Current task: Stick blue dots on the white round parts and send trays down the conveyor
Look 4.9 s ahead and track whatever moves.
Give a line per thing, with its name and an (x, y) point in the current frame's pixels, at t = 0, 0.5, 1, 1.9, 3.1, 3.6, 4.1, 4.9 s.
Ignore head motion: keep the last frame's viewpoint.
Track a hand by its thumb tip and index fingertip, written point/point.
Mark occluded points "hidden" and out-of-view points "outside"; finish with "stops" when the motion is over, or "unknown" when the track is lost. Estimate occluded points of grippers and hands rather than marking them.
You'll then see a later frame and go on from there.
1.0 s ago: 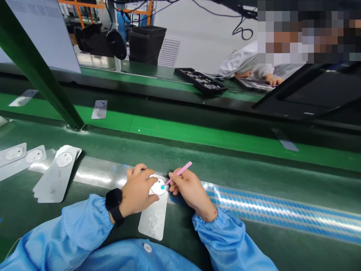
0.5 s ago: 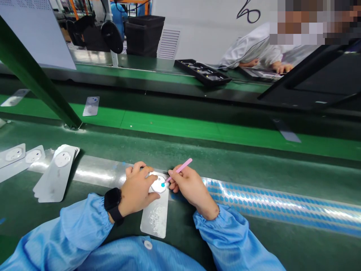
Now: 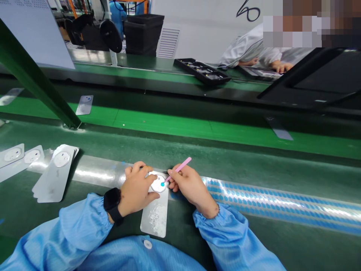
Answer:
pink tweezers: (178, 169) (178, 168) (182, 168) (180, 165) (195, 164) (190, 166) (188, 168) (186, 167)
silver plate with white disc: (155, 205) (155, 206) (155, 206) (154, 206) (128, 114) stops
silver plate with white disc: (56, 174) (56, 174) (56, 174) (56, 174) hidden (78, 172) (149, 197) (150, 206)
left hand: (157, 196)/(157, 180) (156, 195)/(159, 185) (156, 193)/(161, 187) (154, 191)/(161, 187) unknown
right hand: (166, 170)/(169, 176) (166, 171)/(170, 176) (168, 167)/(173, 172) (167, 165)/(172, 169) (186, 162)/(188, 168) (178, 168)/(182, 171) (175, 168)/(180, 171) (171, 167)/(176, 173)

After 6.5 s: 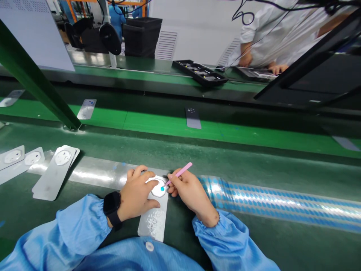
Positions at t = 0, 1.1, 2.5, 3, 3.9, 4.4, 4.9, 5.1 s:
pink tweezers: (179, 173) (182, 172) (205, 167) (205, 163) (188, 172) (189, 173) (172, 167) (172, 168)
silver plate with white disc: (153, 209) (148, 209) (111, 108) stops
silver plate with white disc: (193, 117) (193, 117) hidden (156, 105) (150, 200) (150, 207) stops
blue dot sticker: hidden hidden hidden hidden hidden (173, 190) (158, 184) (158, 185)
left hand: (159, 208)/(158, 185) (155, 203)/(161, 192) (169, 115)/(163, 110) (151, 105)/(151, 101) (150, 191)/(153, 177) (153, 202)/(156, 181) (154, 203)/(151, 189) (155, 203)/(152, 190)
right hand: (166, 173)/(169, 180) (170, 170)/(173, 176) (197, 159)/(190, 168) (196, 158)/(193, 165) (175, 174)/(179, 178) (176, 173)/(181, 180) (160, 169)/(164, 175) (161, 169)/(164, 177)

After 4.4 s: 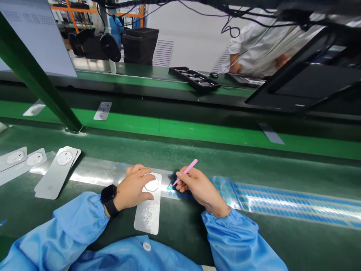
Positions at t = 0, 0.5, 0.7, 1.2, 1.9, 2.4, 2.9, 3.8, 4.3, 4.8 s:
pink tweezers: (186, 172) (170, 167) (170, 167) (169, 168) (169, 168) (176, 166) (175, 167) (180, 164) (183, 166) (187, 174)
silver plate with white disc: (148, 204) (149, 205) (149, 205) (149, 206) (148, 206) (148, 205) (148, 205) (103, 106) stops
silver plate with white disc: (56, 172) (56, 172) (56, 172) (56, 172) (56, 172) (56, 172) (56, 172) (56, 172) (59, 172) (35, 169)
blue dot sticker: (170, 188) (156, 183) (156, 184) (156, 184) (156, 183) hidden hidden hidden hidden hidden
left hand: (151, 200)/(155, 181) (153, 202)/(149, 188) (153, 202)/(150, 189) (153, 203)/(149, 189) (153, 200)/(154, 189) (151, 199)/(155, 188) (149, 197)/(153, 187) (70, 127)/(64, 123) (62, 172)/(53, 163) (36, 158)/(27, 148)
right hand: (173, 172)/(178, 179) (158, 168)/(162, 175) (159, 169)/(162, 176) (159, 169)/(161, 175) (159, 171)/(162, 175) (165, 165)/(168, 170) (165, 165)/(166, 170) (169, 164)/(169, 169) (170, 165)/(173, 168) (174, 175)/(178, 179)

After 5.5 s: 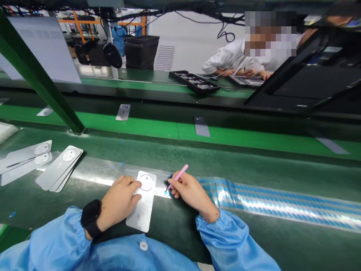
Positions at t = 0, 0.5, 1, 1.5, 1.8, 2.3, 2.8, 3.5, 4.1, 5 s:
pink tweezers: (178, 177) (169, 169) (166, 169) (165, 169) (165, 169) (165, 170) (167, 170) (168, 168) (173, 164) (180, 172)
silver plate with white disc: (142, 201) (144, 204) (144, 204) (143, 203) (143, 203) (143, 202) (144, 202) (146, 202) (135, 119) (94, 106)
silver plate with white disc: (201, 126) (201, 126) (201, 126) (201, 126) (201, 126) (201, 126) (201, 126) (201, 126) (201, 126) (146, 150)
blue dot sticker: (166, 193) (155, 186) (153, 185) (152, 185) (152, 185) (153, 184) (153, 185) (154, 186) (134, 112) hidden
left hand: (138, 194)/(142, 186) (149, 198)/(149, 181) (151, 199)/(151, 181) (150, 198)/(151, 182) (150, 198)/(151, 182) (149, 198)/(150, 188) (149, 197)/(152, 188) (146, 195)/(150, 189) (132, 110)/(133, 109) (136, 147)/(140, 144)
right hand: (166, 179)/(170, 184) (158, 171)/(162, 178) (155, 172)/(158, 177) (154, 171)/(158, 176) (155, 172)/(158, 177) (156, 172)/(158, 176) (156, 172)/(159, 175) (155, 168)/(160, 173) (167, 159)/(167, 169) (170, 172)/(174, 175)

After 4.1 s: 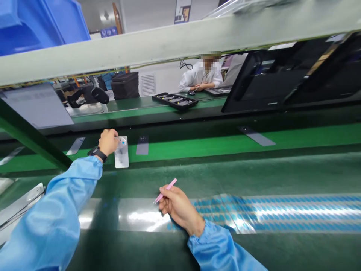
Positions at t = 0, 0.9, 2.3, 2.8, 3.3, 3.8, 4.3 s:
pink tweezers: (165, 191) (174, 199) (179, 187) (164, 196) (164, 195) (164, 195) (167, 194)
silver plate with white disc: (121, 152) (60, 145) stops
silver plate with white disc: (143, 145) (132, 183) (146, 243) stops
blue dot sticker: hidden hidden (166, 202) (151, 216) (153, 216) (153, 215) hidden
left hand: (119, 142)/(121, 140) (126, 179)/(132, 174) (152, 234)/(151, 212) (153, 235)/(149, 213) (153, 236)/(150, 214) (153, 234)/(152, 220) (149, 231)/(153, 220)
right hand: (158, 187)/(161, 197) (164, 201)/(170, 203) (167, 187)/(175, 192) (152, 198)/(159, 203) (153, 199)/(159, 203) (154, 200)/(158, 204) (154, 194)/(161, 197)

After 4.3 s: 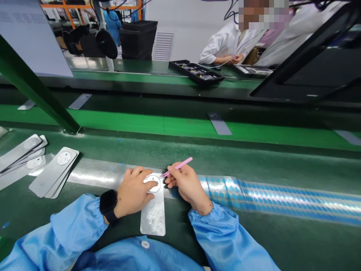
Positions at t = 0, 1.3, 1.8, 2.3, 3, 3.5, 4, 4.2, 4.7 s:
pink tweezers: (177, 167) (184, 165) (179, 167) (200, 165) (188, 166) (191, 167) (180, 170) stops
silver plate with white disc: (153, 205) (149, 118) stops
silver plate with white disc: (52, 171) hidden (52, 174) (67, 174) (153, 202) (156, 206) stops
blue dot sticker: hidden hidden hidden hidden hidden (175, 183) (165, 186) stops
left hand: (152, 195)/(157, 187) (128, 95)/(132, 93) (61, 162)/(54, 161) (77, 150)/(76, 133) (152, 186)/(159, 177) (158, 190)/(161, 177) (159, 192)/(159, 179) stops
right hand: (164, 165)/(169, 169) (177, 163)/(176, 169) (172, 163)/(173, 168) (188, 162)/(188, 164) (176, 168)/(181, 171) (176, 167)/(182, 172) (167, 170)/(171, 177) stops

